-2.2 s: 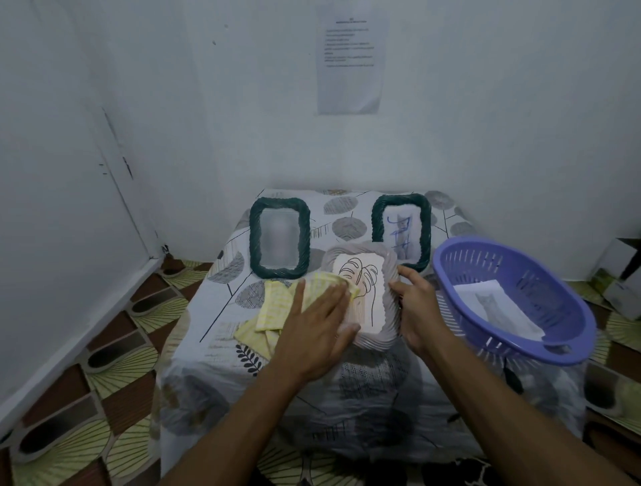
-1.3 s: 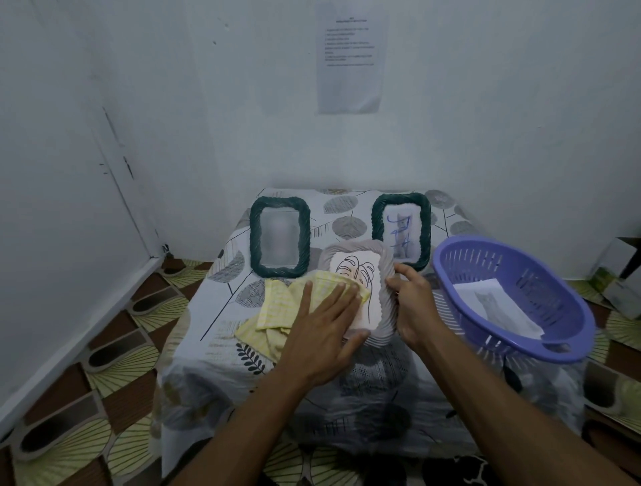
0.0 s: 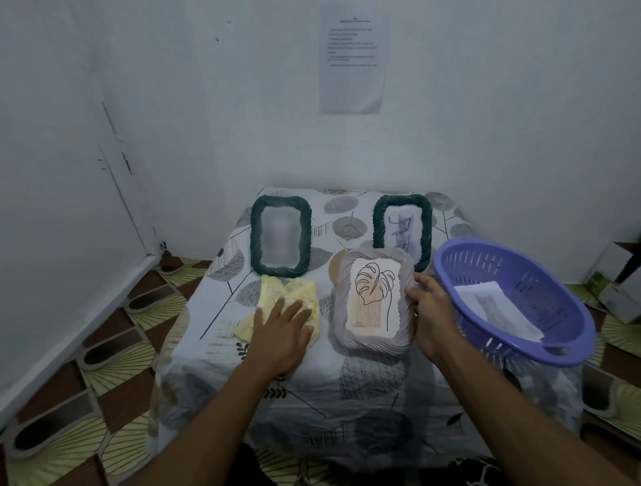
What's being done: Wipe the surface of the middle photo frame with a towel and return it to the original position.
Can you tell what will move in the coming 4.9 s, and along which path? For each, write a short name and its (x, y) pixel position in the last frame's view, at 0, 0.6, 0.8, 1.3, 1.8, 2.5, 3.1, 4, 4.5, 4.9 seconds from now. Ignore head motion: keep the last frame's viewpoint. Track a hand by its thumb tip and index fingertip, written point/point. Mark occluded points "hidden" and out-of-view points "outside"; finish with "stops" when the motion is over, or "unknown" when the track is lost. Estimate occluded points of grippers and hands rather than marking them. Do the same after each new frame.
yellow checked towel: (280, 306) (223, 312) (231, 318) stops
grey photo frame with leaf picture: (373, 300) (346, 293) (347, 292) (356, 291) (348, 249) (348, 237) (345, 237) (348, 229) stops
left hand: (309, 324)/(309, 307) (270, 313)/(264, 297) (302, 275)/(314, 288) (323, 276)/(337, 277) (320, 239)/(331, 238) (322, 230)/(333, 233) (327, 259)/(312, 240) (326, 259)/(312, 236) (323, 260)/(310, 236) (329, 279)/(323, 267)
right hand: (407, 290)/(404, 276) (383, 282)/(379, 268) (385, 283)/(378, 269) (390, 284)/(380, 271) (386, 308)/(384, 300) stops

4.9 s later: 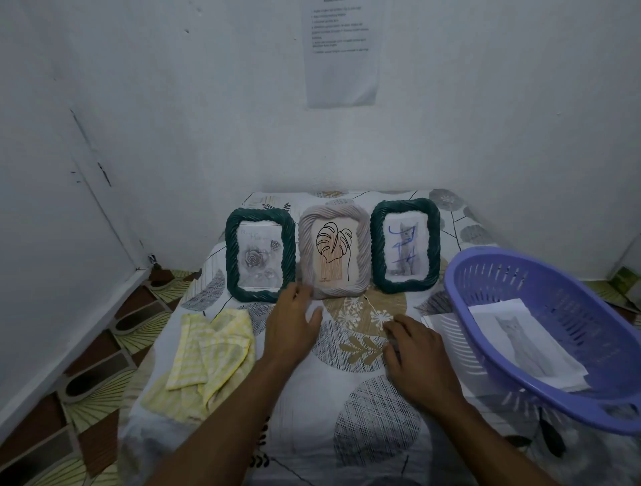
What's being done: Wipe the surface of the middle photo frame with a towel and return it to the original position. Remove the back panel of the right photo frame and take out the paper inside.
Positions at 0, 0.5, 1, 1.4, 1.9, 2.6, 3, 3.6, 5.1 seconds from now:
dark green photo frame: (406, 245) (406, 245) (406, 245) (405, 245) (406, 214) (357, 298) (359, 305) (344, 351) (346, 321)
brown cardboard back panel: hidden hidden hidden hidden hidden hidden (358, 308) (343, 354) (346, 325)
white paper with grey print: (406, 245) (406, 245) (406, 245) (405, 245) (406, 214) (359, 301) hidden hidden hidden
left hand: (320, 305)/(313, 290) (327, 345)/(316, 312) (327, 344)/(315, 313) (327, 344)/(317, 314) (326, 331)/(317, 304) (348, 308)/(343, 296) (338, 291)/(330, 268) (308, 290)/(305, 280) (301, 314)/(302, 300)
right hand: (390, 342)/(387, 328) (388, 343)/(387, 326) (424, 223)/(426, 208) (433, 228)/(432, 218) (449, 198)/(447, 186) (360, 262)/(372, 258) (386, 262)/(390, 246) (386, 299)/(378, 289) (395, 306)/(391, 290)

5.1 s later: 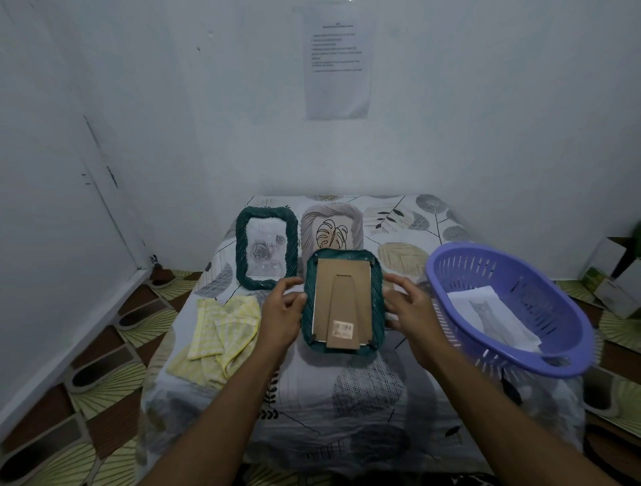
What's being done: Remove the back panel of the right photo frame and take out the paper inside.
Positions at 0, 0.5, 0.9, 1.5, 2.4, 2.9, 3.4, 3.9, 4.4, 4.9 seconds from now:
dark green photo frame: (343, 302) (357, 289) (353, 289) (354, 290) (360, 322) (360, 331) stops
brown cardboard back panel: (343, 303) (356, 289) (352, 289) (354, 290) (359, 321) (359, 330) (362, 327) (363, 327) (348, 319) (291, 325)
left hand: (304, 294)/(305, 282) (333, 324)/(313, 274) (325, 319)/(310, 272) (329, 318)/(311, 273) (324, 331)/(332, 316) (337, 323)/(338, 314) (347, 317)/(352, 307) (346, 312)/(352, 306) (325, 312)/(329, 296) (269, 313)/(272, 303)
right hand: (384, 287)/(380, 274) (375, 320)/(391, 267) (379, 321)/(387, 270) (387, 321)/(390, 273) (400, 328)/(390, 298) (397, 323)/(384, 311) (400, 319)/(388, 307) (400, 317)/(391, 304) (396, 317)/(391, 305) (381, 324)/(383, 309)

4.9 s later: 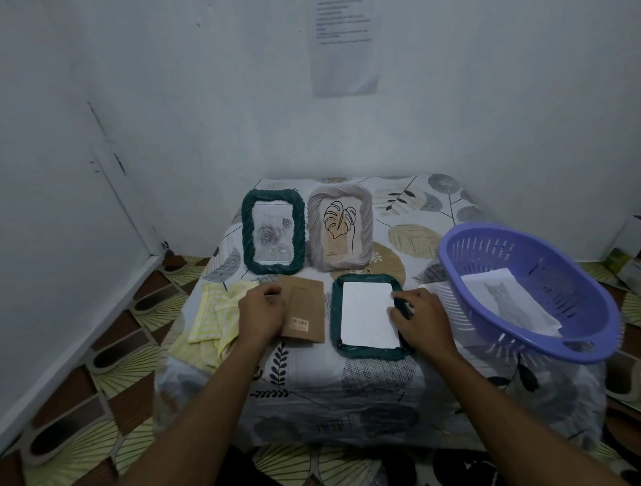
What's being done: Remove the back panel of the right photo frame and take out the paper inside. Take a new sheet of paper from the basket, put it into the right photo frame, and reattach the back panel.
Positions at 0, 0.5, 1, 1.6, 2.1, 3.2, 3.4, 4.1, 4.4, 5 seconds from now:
white paper with grey print: (369, 315) (369, 315) (369, 315) (367, 313) (371, 313) (427, 294) (450, 297) (456, 326) stops
left hand: (277, 297)/(279, 287) (312, 314)/(309, 294) (357, 307)/(337, 307) (359, 311)/(341, 292) (346, 304)/(342, 287) (398, 283)/(399, 281) (422, 287)/(422, 284) (463, 265)/(447, 250) (464, 270)/(443, 248) (465, 270)/(443, 249)
right hand: (391, 308)/(393, 292) (394, 307)/(392, 295) (400, 305)/(392, 294) (398, 305)/(392, 292) (398, 306)/(393, 293) (465, 277)/(464, 264) (471, 271)/(470, 255) (485, 282)/(492, 274) (479, 304)/(500, 300) (490, 285)/(493, 271)

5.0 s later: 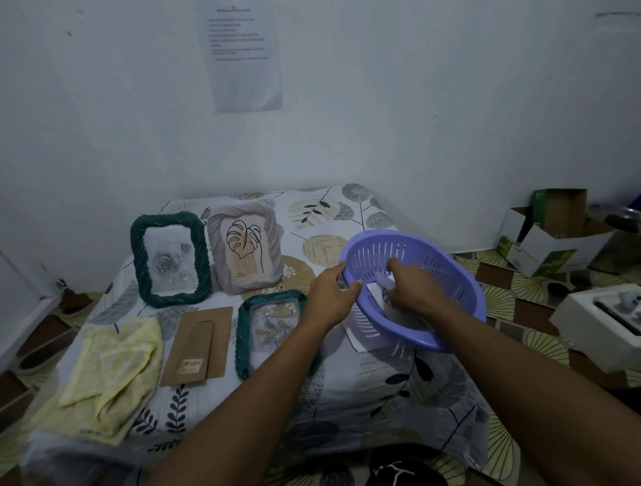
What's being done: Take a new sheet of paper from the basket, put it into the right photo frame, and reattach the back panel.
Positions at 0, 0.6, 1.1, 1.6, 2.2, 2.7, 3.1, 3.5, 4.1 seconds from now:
brown cardboard back panel: (198, 346) (198, 346) (198, 346) (198, 346) (198, 346) (198, 346) (198, 346) (202, 347) (271, 304)
white paper with cat print: (399, 298) (397, 279) (283, 303) (271, 336) (269, 335) (267, 336) (264, 343) stops
left hand: (360, 278)/(342, 258) (357, 271)/(341, 254) (265, 290)/(258, 267) (255, 328)/(253, 315) (256, 331)/(252, 315) (256, 330)/(251, 315) (240, 314)/(237, 304) (204, 335)/(189, 343) (271, 289)/(256, 290)
right hand: (389, 287)/(390, 274) (394, 264)/(399, 271) (300, 284)/(305, 276) (295, 325)/(296, 313) (295, 326)/(297, 308) (294, 325)/(297, 306) (294, 325)/(296, 304) (294, 321)/(296, 302) (291, 296)/(292, 273)

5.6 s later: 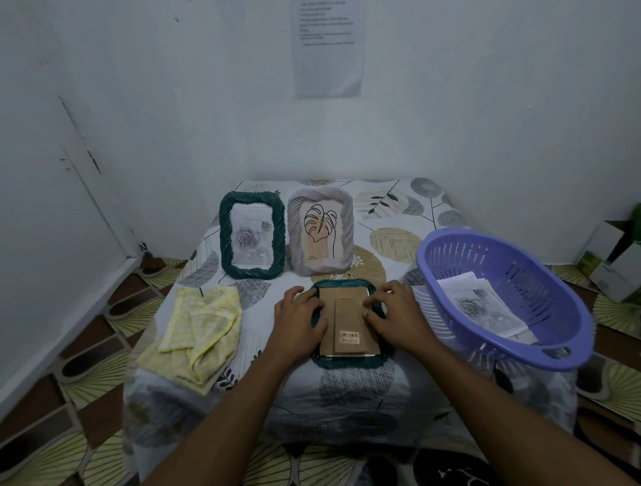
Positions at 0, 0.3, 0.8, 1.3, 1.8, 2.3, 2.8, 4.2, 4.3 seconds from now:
dark green photo frame: (348, 324) (348, 324) (347, 323) (345, 312) (345, 315) (345, 317) (346, 316) (328, 292) (334, 298)
left hand: (325, 313)/(324, 300) (325, 313)/(323, 302) (325, 313)/(322, 293) (320, 307)/(321, 293) (327, 352)/(313, 337) (329, 352)/(321, 342) (328, 353)/(320, 342) (327, 277)/(337, 279) (309, 283)/(331, 285)
right hand: (365, 310)/(366, 300) (366, 304)/(372, 285) (366, 303)/(370, 284) (371, 299)/(368, 288) (372, 348)/(382, 340) (371, 349)/(379, 342) (369, 350)/(375, 346) (376, 281)/(369, 273) (367, 285)/(364, 274)

